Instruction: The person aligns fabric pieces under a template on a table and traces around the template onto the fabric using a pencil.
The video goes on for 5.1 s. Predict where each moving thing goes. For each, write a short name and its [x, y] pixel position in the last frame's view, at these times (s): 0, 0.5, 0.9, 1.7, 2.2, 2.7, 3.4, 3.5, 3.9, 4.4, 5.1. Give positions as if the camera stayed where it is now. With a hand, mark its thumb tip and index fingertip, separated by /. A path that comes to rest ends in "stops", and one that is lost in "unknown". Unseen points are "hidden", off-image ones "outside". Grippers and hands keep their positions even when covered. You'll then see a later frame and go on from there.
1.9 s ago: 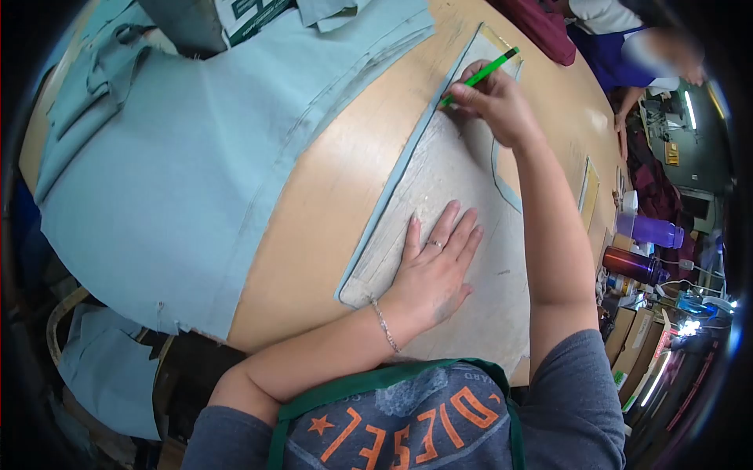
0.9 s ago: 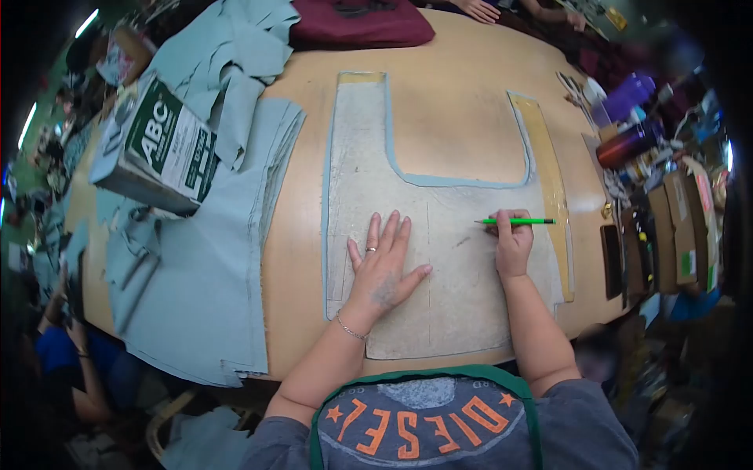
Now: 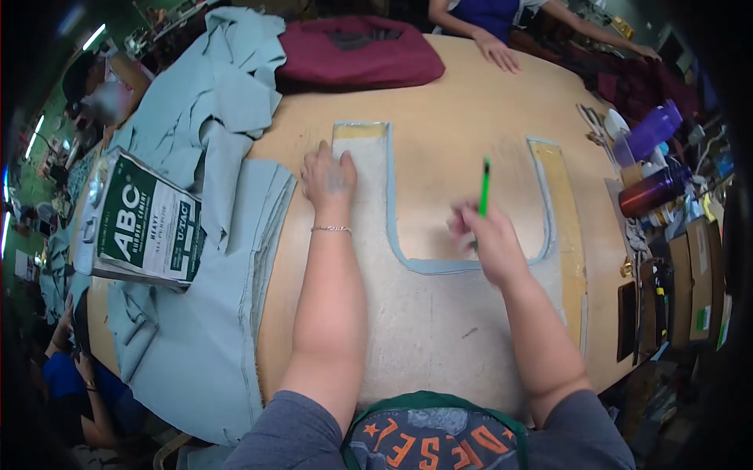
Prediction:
green pencil: [484, 200] [418, 127] [382, 99] [359, 96] [355, 91] [400, 89] [397, 180] [396, 227] [478, 279] [421, 117] [423, 270]
left hand: [345, 157]/[324, 144] [342, 156]/[332, 147] [352, 163]/[332, 145] [364, 162]/[359, 142] [370, 161]/[361, 140] stops
right hand: [468, 211]/[455, 211] [403, 127]/[393, 129] [381, 114]/[383, 115] [341, 104]/[344, 102] [343, 104]/[347, 103] [384, 104]/[387, 103] [389, 181]/[384, 171] [391, 221]/[385, 211] [451, 280]/[454, 274] [402, 118]/[403, 117] [410, 271]/[404, 262]

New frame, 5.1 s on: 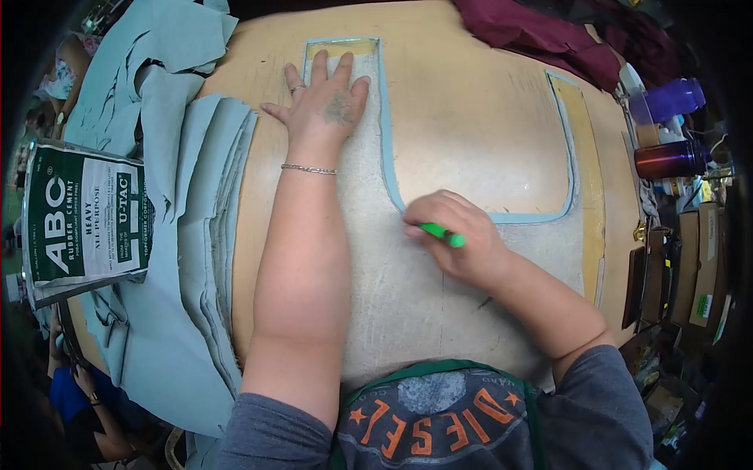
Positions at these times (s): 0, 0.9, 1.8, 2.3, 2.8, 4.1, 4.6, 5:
green pencil: [438, 231] [537, 198] [537, 214] [595, 197] [591, 195] [613, 192] stops
U-shaped off-white template: [453, 294] [453, 294] [453, 294] [453, 294] [453, 294] [453, 294] [461, 267] [470, 267]
light blue fabric piece: [500, 219] [500, 219] [500, 219] [500, 219] [500, 219] [500, 219] [486, 209] [470, 208]
left hand: [360, 83]/[342, 57] [516, 329]/[531, 298] [521, 333]/[531, 285] [539, 324]/[546, 280] [570, 292]/[582, 250] [564, 154]/[558, 123] [560, 82]/[548, 65] [567, 82]/[560, 78]
right hand: [418, 231]/[413, 220] [524, 221]/[525, 210] [509, 227]/[513, 221] [575, 209]/[577, 203] [578, 210]/[579, 203] [614, 208]/[611, 203] stops

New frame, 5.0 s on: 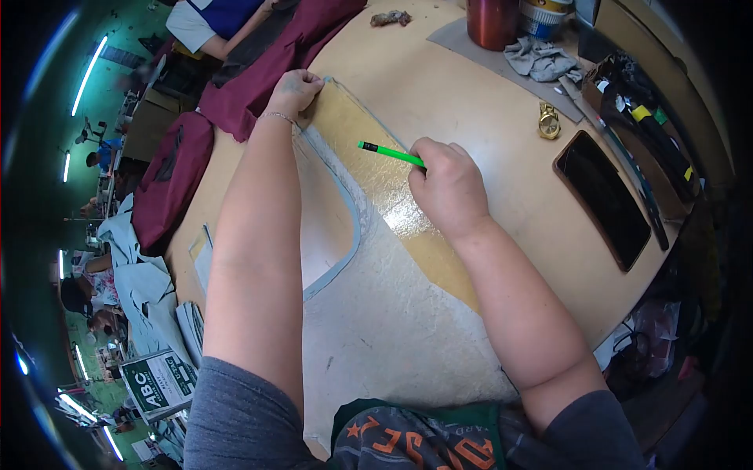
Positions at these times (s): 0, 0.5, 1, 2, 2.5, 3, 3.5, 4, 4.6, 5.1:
green pencil: [398, 154] [398, 155] [398, 155] [285, 270] [341, 201] [286, 109] [275, 278] [345, 189] [285, 88] [317, 135]
U-shaped off-white template: [353, 323] [357, 325] [356, 330] [379, 330] stops
light blue fabric piece: [324, 280] [329, 277] [329, 278] [308, 297] stops
left hand: [323, 84]/[318, 88] [321, 78]/[317, 79] [310, 81]/[305, 82] [448, 301]/[438, 250] [447, 315]/[427, 260] [445, 314]/[425, 261] [439, 292]/[426, 244] [445, 313]/[425, 261] unknown
right hand: [424, 169]/[421, 163] [424, 168]/[420, 163] [425, 168]/[420, 163] [281, 294]/[286, 287] [344, 233]/[346, 224] [290, 128]/[292, 122] [274, 303]/[279, 294] [345, 219]/[349, 208] [287, 111]/[291, 106] [316, 162]/[319, 152]

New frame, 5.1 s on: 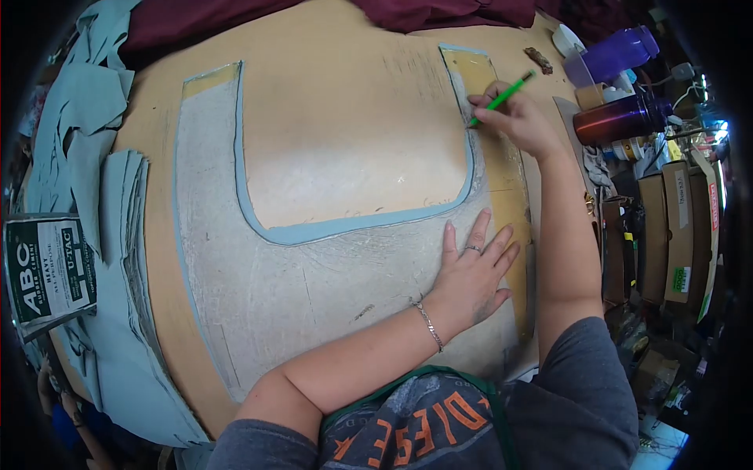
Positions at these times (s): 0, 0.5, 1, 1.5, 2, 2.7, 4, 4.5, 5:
green pencil: [500, 99] [502, 148] [500, 145] [510, 47] [499, 49] [485, 31] [566, 137] [562, 200] [544, 132]
right hand: [476, 112]/[481, 107] [480, 172]/[487, 166] [478, 166]/[485, 161] [488, 34]/[490, 43] [480, 39]/[482, 50] [460, 26]/[465, 35] [562, 124]/[550, 122] [550, 192]/[547, 191] [533, 127]/[533, 126]

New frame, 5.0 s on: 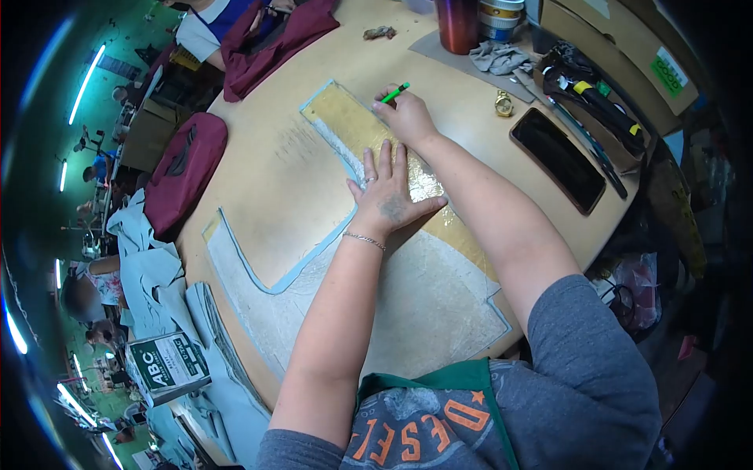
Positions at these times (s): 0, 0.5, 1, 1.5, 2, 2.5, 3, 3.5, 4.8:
green pencil: [391, 96] [556, 295] [510, 261] [492, 210] [515, 223] [507, 186] [517, 165] [502, 181] [511, 177]
U-shaped off-white template: [382, 305] [382, 305] [372, 290] [375, 277] [387, 267] [398, 255] [400, 213] [393, 215] [408, 212]
light blue fabric piece: [318, 250] [318, 250] [318, 250] [318, 250] [318, 250] [279, 338] [268, 467] outside outside
left hand: [445, 207]/[397, 145] [444, 206]/[397, 147] [283, 357]/[262, 350] [276, 373]/[268, 368] [293, 369]/[269, 360] [287, 363]/[276, 355] outside outside outside
right hand: [375, 105]/[381, 101] [534, 296]/[539, 290] [514, 273]/[512, 261] [480, 231]/[494, 222] [498, 247]/[500, 217] [502, 200]/[519, 186] [499, 176]/[521, 155] [492, 198]/[519, 180] [510, 192]/[524, 170]

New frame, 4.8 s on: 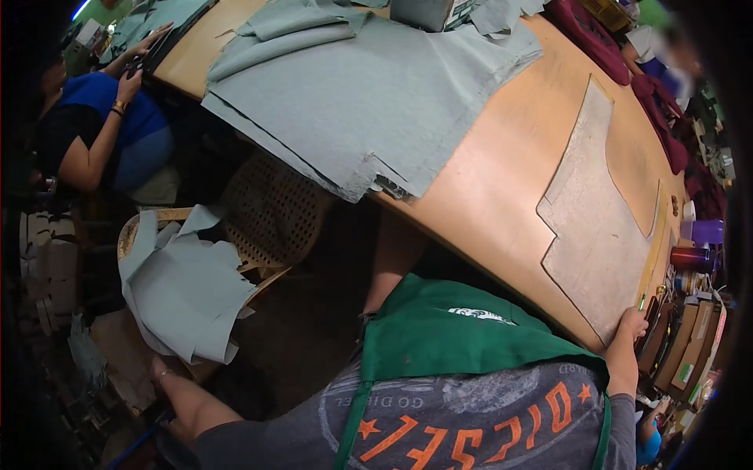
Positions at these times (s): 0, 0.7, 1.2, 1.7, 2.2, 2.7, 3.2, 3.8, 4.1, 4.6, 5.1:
green pencil: [641, 304] [639, 302] [639, 303] [638, 303] [638, 303] [638, 303] [639, 303] [637, 303] [637, 303] [637, 303] [648, 284]
U-shaped off-white template: [606, 241] [593, 241] [594, 244] [594, 246] [594, 246] [596, 248] [595, 240] [587, 239] [584, 233] [586, 235] [591, 235]
light blue fabric piece: [186, 288] [232, 299] stops
light blue fabric piece: [359, 100] [367, 97] [374, 90] [377, 95] [384, 94] [386, 97] [380, 91] [393, 86] [394, 82] [409, 71] [383, 55]
left hand: [144, 350]/[142, 358] [374, 157]/[371, 149] [358, 140]/[356, 141] [374, 161]/[372, 145] [376, 151]/[372, 151] [332, 243]/[320, 246] [423, 161]/[410, 149] [432, 150]/[426, 148] [426, 141]/[421, 140] [436, 132]/[417, 124] [439, 108]/[404, 112]
right hand: [637, 307]/[642, 310] [634, 305]/[639, 307] [634, 305]/[639, 309] [633, 305]/[638, 308] [633, 305]/[638, 308] [633, 304]/[638, 308] [633, 304]/[636, 309] [633, 303]/[636, 306] [633, 303]/[637, 306] [633, 304]/[637, 307] [642, 285]/[648, 287]

